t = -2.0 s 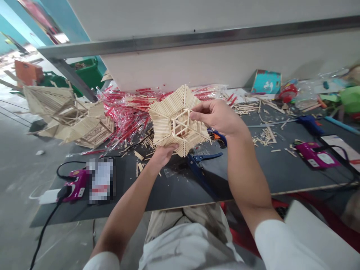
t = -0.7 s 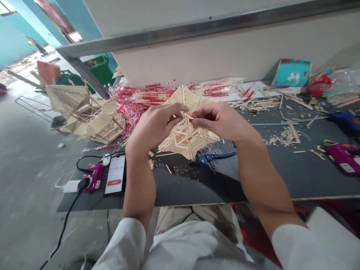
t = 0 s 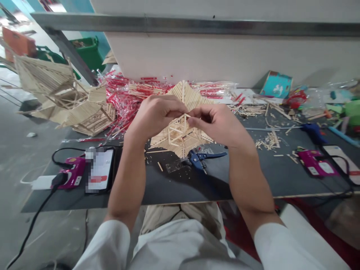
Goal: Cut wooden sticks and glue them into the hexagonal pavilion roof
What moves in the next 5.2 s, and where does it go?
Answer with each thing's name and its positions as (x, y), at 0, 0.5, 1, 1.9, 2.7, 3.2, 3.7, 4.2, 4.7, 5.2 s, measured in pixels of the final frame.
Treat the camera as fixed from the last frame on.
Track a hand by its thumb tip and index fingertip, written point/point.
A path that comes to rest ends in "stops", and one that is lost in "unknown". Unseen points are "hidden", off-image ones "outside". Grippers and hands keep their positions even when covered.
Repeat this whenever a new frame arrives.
left hand: (180, 113)/(190, 116) (182, 113)/(190, 115) (182, 114)/(192, 116) (184, 113)/(193, 115) (181, 111)/(180, 114) (189, 128)/(183, 120) (191, 130)/(187, 129) (189, 129)/(187, 126) stops
right hand: (183, 121)/(192, 126) (177, 122)/(191, 126) (181, 123)/(190, 124) (184, 122)/(189, 124) (184, 121)/(191, 123) (181, 121)/(188, 122) (182, 120)/(188, 121) (182, 117)/(189, 120) (180, 116)/(187, 119) (180, 116)/(183, 119)

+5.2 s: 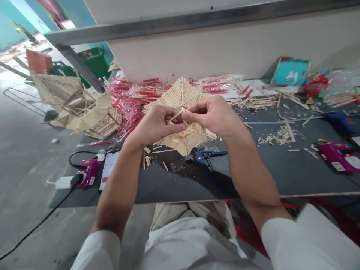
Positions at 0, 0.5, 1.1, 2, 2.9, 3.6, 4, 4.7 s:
left hand: (187, 128)/(185, 125) (184, 128)/(185, 128) (185, 132)/(179, 134) (185, 131)/(180, 132) (186, 131)/(182, 131) (187, 130)/(182, 131) (188, 130)/(181, 131) (178, 119)/(175, 110)

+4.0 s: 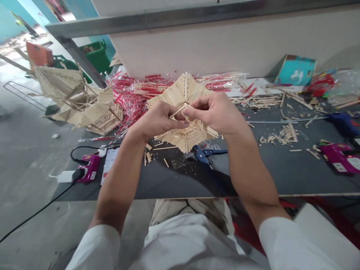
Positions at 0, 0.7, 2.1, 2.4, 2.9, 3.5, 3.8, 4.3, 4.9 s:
hexagonal wooden stick pavilion: (184, 113) (186, 112) (187, 120) (189, 120) (190, 119) (187, 120) (186, 121) (179, 120) (179, 120)
left hand: (191, 126)/(184, 128) (181, 115)/(179, 106) (187, 139)/(180, 135) (189, 140)/(182, 137) (191, 139)/(183, 137) (178, 127)/(178, 124) (192, 125)/(195, 120) (178, 117)/(171, 111) (171, 116)/(171, 120)
right hand: (179, 112)/(187, 115) (181, 109)/(190, 114) (191, 138)/(213, 116) (192, 140)/(210, 126) (193, 138)/(210, 130) (191, 139)/(206, 130) (190, 139)/(204, 129) (184, 136)/(197, 123) (174, 129)/(189, 123)

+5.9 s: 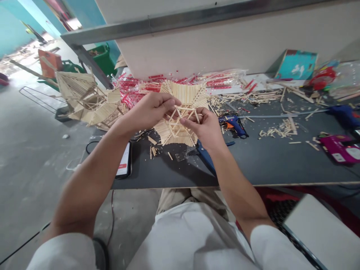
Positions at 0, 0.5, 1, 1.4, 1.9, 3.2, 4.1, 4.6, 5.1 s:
left hand: (178, 105)/(181, 108) (179, 113)/(180, 108) (179, 112)/(180, 108) (177, 107)/(176, 109) (169, 99)/(171, 103) (159, 112)/(158, 105) (162, 109)/(164, 108) (159, 105)/(163, 108) (163, 114)/(165, 114)
right hand: (178, 121)/(190, 116) (177, 121)/(190, 117) (178, 121)/(189, 117) (178, 119)/(191, 115) (178, 118)/(192, 115) (184, 111)/(193, 107) (207, 120)/(208, 124) (202, 120)/(204, 121) (206, 98)/(208, 105)

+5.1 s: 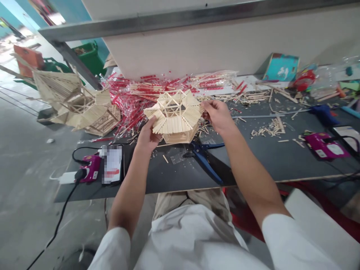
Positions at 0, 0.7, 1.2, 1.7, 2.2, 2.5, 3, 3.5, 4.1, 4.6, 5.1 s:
hexagonal wooden stick pavilion: (175, 117) (174, 113) (175, 116) (175, 113) (176, 112) (175, 112) (175, 113) (173, 113) (166, 118) (171, 122) (170, 122)
left hand: (156, 116)/(158, 116) (165, 123)/(165, 117) (169, 131)/(168, 122) (174, 134)/(163, 113) (176, 134)/(168, 117) (176, 134)/(168, 118) (176, 134)/(167, 116) (174, 131)/(163, 113) (187, 128)/(170, 117) (195, 133)/(177, 123) (195, 133)/(179, 125)
right hand: (200, 100)/(202, 106) (180, 97)/(192, 94) (184, 110)/(201, 107) (195, 116)/(213, 111) (198, 117)/(215, 115) (197, 116)/(216, 114) (196, 116)/(215, 113) (192, 110)/(201, 109) (192, 106)/(189, 101) (195, 108)/(191, 109) (194, 107)/(192, 111)

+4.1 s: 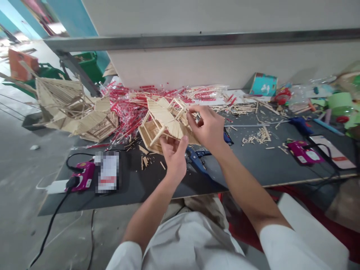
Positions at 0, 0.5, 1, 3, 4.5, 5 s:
hexagonal wooden stick pavilion: (167, 125) (171, 129) (170, 129) (160, 113) (162, 115) (162, 115)
blue glue gun with orange trigger: (227, 135) hidden hidden hidden (213, 115) (214, 115)
left hand: (187, 134)/(170, 124) (194, 139)/(176, 129) (194, 140)/(178, 131) (176, 132)/(167, 121) (177, 133)/(170, 122) (178, 133)/(170, 123)
right hand: (191, 115)/(188, 110) (193, 117)/(190, 117) (193, 116)/(191, 119) unknown

